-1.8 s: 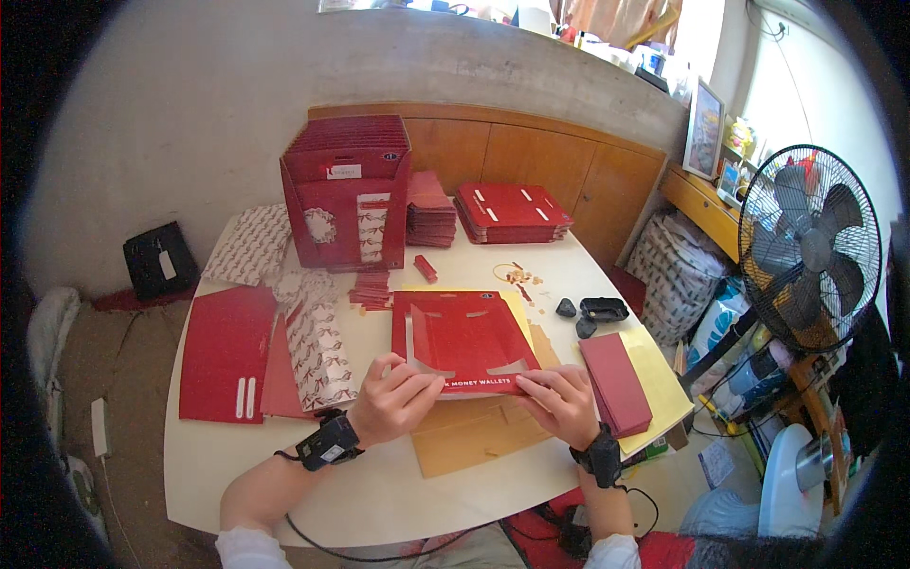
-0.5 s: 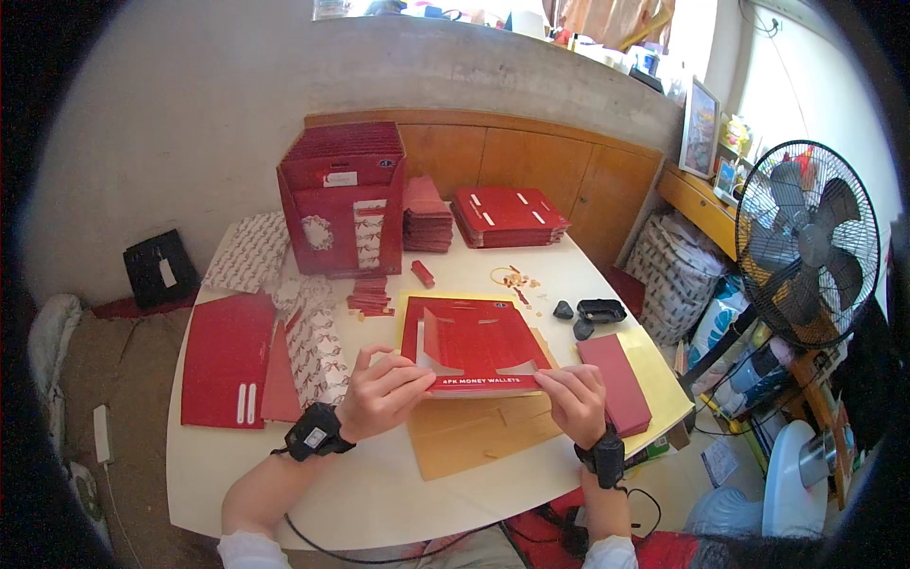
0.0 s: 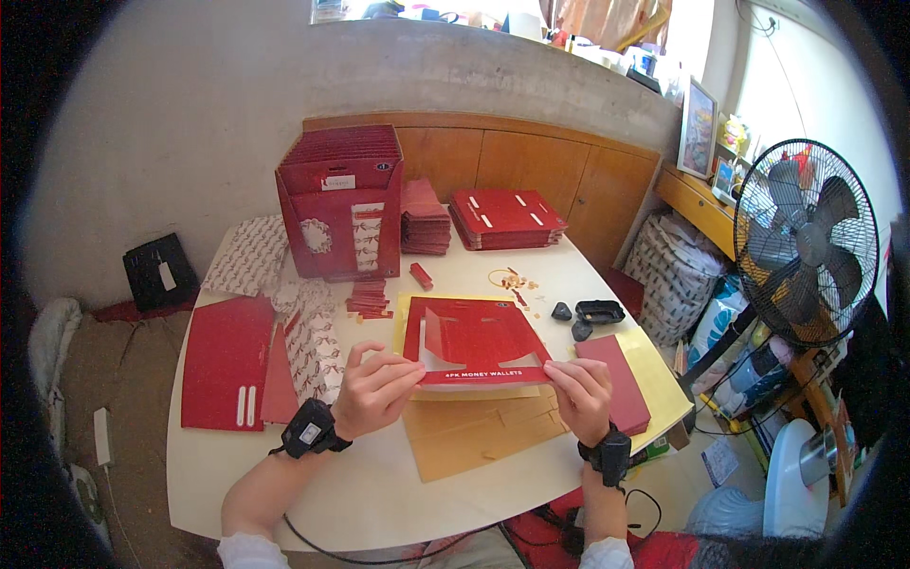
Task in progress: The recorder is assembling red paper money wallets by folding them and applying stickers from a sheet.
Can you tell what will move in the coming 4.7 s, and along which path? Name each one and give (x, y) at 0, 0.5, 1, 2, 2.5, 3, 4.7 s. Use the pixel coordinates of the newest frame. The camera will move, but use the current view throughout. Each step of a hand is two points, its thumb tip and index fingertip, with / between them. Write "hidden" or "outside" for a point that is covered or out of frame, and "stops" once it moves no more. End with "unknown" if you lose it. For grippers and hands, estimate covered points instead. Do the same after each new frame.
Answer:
red money wallet packaging sleeve: (473, 340) (474, 339) (475, 349) (465, 349) (475, 348) (473, 353) (466, 358)
left hand: (412, 383)/(421, 374) (411, 382)/(420, 373) (432, 404)/(440, 394) (443, 417)/(451, 393) (431, 408)/(443, 386) (432, 409)/(440, 392) (450, 434)/(451, 425)
right hand: (553, 379)/(548, 367) (554, 379)/(547, 366) (526, 402)/(514, 386) (505, 414)/(508, 396) (523, 399)/(520, 387) (512, 412)/(517, 395) (498, 429)/(498, 419)

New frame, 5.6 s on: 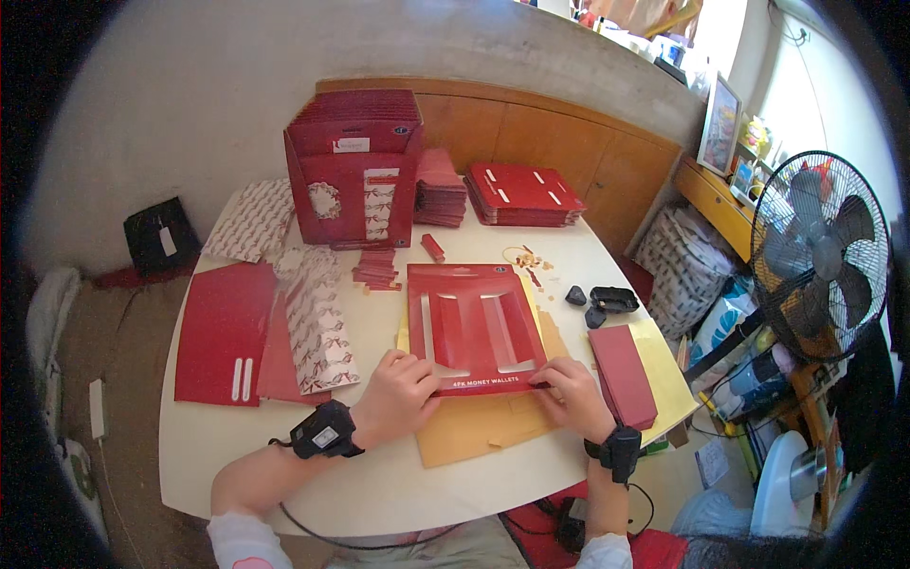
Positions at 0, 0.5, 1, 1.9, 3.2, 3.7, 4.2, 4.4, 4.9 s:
left hand: (437, 398)/(437, 390) (428, 393)/(430, 386) (428, 392)/(427, 386) (451, 396)/(454, 389) (430, 363)/(434, 361) stops
right hand: (539, 395)/(538, 382) (541, 384)/(542, 374) (541, 389)/(541, 379) (512, 398)/(513, 389) (545, 383)/(542, 366) stops

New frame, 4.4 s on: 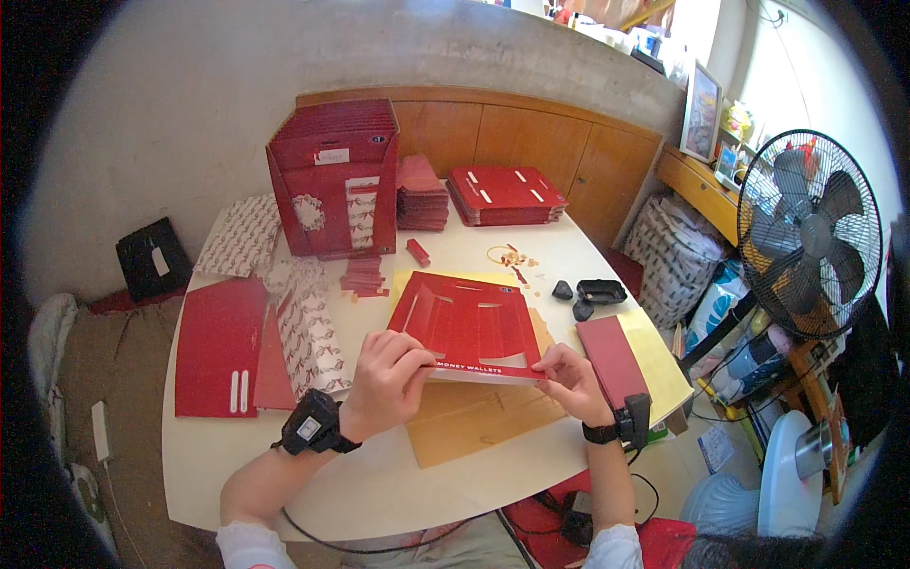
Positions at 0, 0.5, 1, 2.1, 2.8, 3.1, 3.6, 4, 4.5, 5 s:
red money wallet packaging sleeve: (465, 324) (466, 321) (465, 319) (467, 320) (481, 316) (487, 317) (488, 319) (486, 317) (484, 315) (487, 296)
left hand: (424, 366)/(427, 364) (424, 367)/(429, 363) (423, 366)/(428, 360) (424, 368)/(429, 363) (423, 357)/(409, 331) (408, 352)/(421, 335) (413, 357)/(421, 342) (413, 357)/(419, 343) (408, 348)/(409, 327) (411, 361)/(409, 344)
right hand: (536, 383)/(535, 370) (538, 379)/(535, 364) (541, 377)/(533, 361) (541, 371)/(528, 359) (558, 355)/(552, 345) (558, 352)/(550, 348) (561, 350)/(551, 349) (558, 354)/(550, 349) (553, 359)/(558, 339) (554, 370)/(552, 349)

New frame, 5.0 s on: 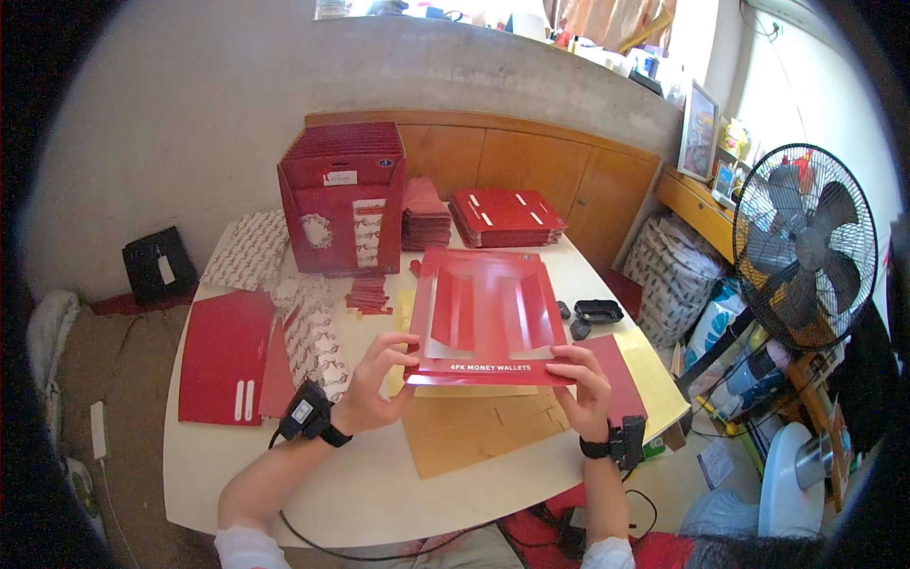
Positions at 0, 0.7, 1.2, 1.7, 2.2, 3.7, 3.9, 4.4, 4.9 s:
red money wallet packaging sleeve: (486, 314) (473, 343) (467, 344) (471, 346) (469, 346) (476, 350) (474, 350) (473, 341) (469, 351)
left hand: (412, 376)/(411, 359) (441, 407)/(452, 387) (443, 415)/(452, 387) (443, 412)/(451, 389) (456, 414)/(461, 390) (458, 423)/(466, 392) (456, 424)/(466, 391) (457, 421)/(465, 390) (448, 422)/(458, 391)
right hand: (550, 386)/(548, 366) (498, 413)/(499, 390) (495, 415)/(500, 385) (492, 414)/(500, 387) (483, 417)/(495, 392) (491, 426)/(491, 388) (491, 425)/(490, 388) (491, 418)/(492, 389) (500, 429)/(495, 393)

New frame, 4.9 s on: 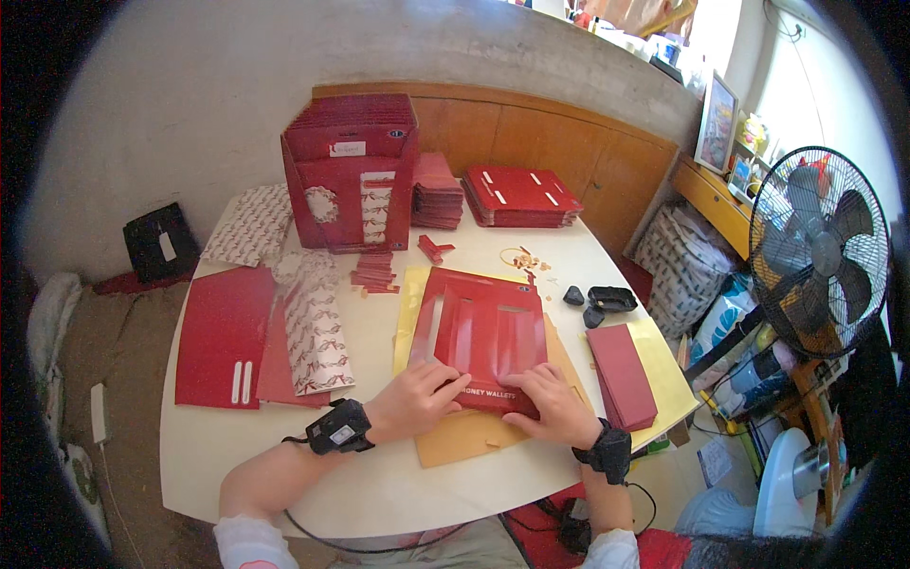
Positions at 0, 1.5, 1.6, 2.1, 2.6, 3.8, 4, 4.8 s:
right hand: (507, 418)/(504, 381) (514, 400)/(509, 376) (513, 400)/(508, 377) (524, 398)/(521, 372) (529, 406)/(519, 378) (522, 399)/(520, 377) (510, 405)/(508, 382) (504, 403)/(506, 382)

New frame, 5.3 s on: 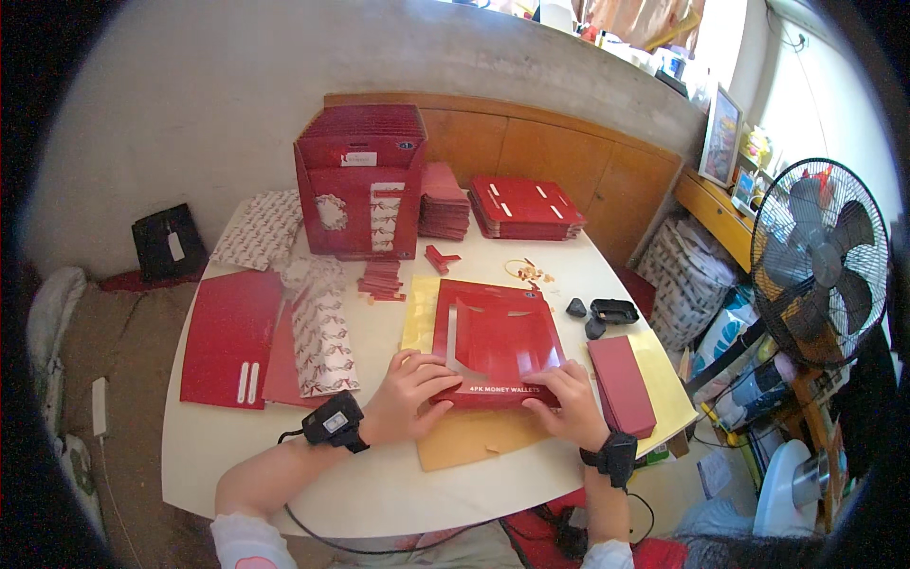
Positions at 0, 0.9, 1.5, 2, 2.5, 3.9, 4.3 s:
red money wallet packaging sleeve: (496, 340) (493, 336) (486, 339) (484, 339) (487, 339) (502, 336) (475, 388)
left hand: (446, 405)/(458, 380) (447, 399)/(461, 383) (451, 407)/(466, 389) (456, 407)/(467, 395) (451, 410)/(468, 389) (404, 328)/(390, 297) (386, 306)/(378, 280)
right hand: (526, 403)/(528, 381) (529, 400)/(529, 382) (516, 408)/(519, 388) (513, 409)/(513, 391) (516, 408)/(520, 390) (579, 354)/(598, 326) (578, 327)/(596, 308)

